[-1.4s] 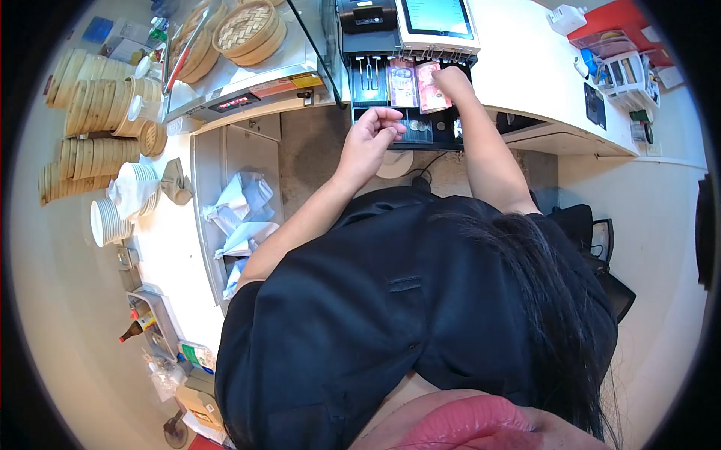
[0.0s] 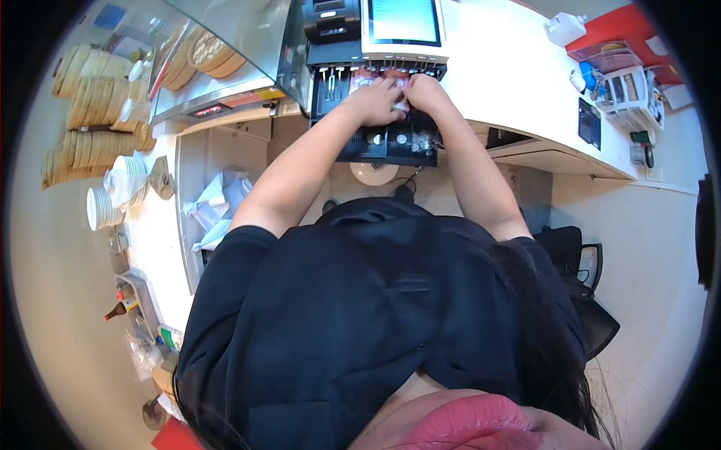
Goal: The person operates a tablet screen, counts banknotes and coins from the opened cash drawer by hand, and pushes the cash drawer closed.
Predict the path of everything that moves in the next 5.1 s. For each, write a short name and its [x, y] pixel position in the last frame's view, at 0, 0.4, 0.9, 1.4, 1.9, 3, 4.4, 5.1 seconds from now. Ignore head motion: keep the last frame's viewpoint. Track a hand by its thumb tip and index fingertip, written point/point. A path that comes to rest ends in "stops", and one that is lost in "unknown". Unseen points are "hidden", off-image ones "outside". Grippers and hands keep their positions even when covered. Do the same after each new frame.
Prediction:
black cash drawer: [375, 119] [375, 119] [375, 119] [375, 119] [375, 114] [377, 69] hidden hidden
red-handled metal tongs: [168, 61] [168, 61] [168, 61] [168, 61] [168, 61] [168, 61] [154, 74] [115, 178]
left hand: [399, 109]/[402, 89] [364, 96]/[367, 99] [366, 71]/[370, 54] [382, 102]/[381, 94] [356, 126]/[354, 126] [342, 143]/[345, 139] [158, 95]/[152, 91] [122, 191]/[116, 190]
right hand: [407, 90]/[406, 87] [394, 88]/[389, 85] [391, 86]/[386, 82] [405, 102]/[403, 95] [448, 140]/[449, 143] [415, 75]/[419, 85] [311, 185]/[305, 184] [271, 197]/[267, 198]

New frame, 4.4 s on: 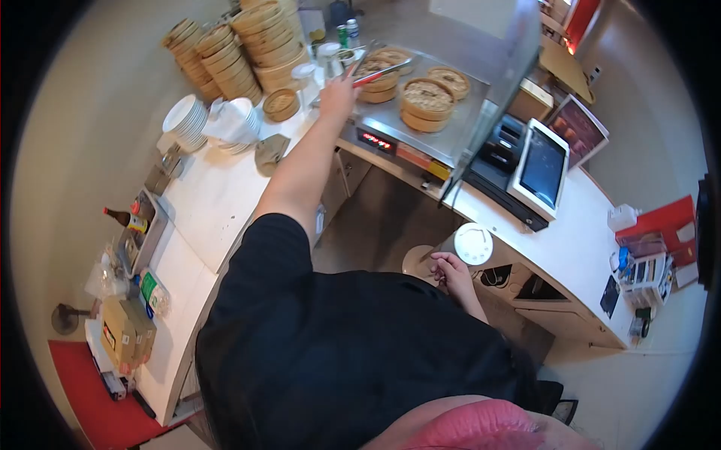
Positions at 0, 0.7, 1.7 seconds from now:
red-handled metal tongs: [371, 72] [245, 110] [261, 113]
left hand: [360, 91]/[355, 82] [242, 128]/[237, 122] [295, 116]/[286, 103]
right hand: [439, 260]/[432, 257] [394, 249]/[388, 248] [399, 239]/[394, 236]

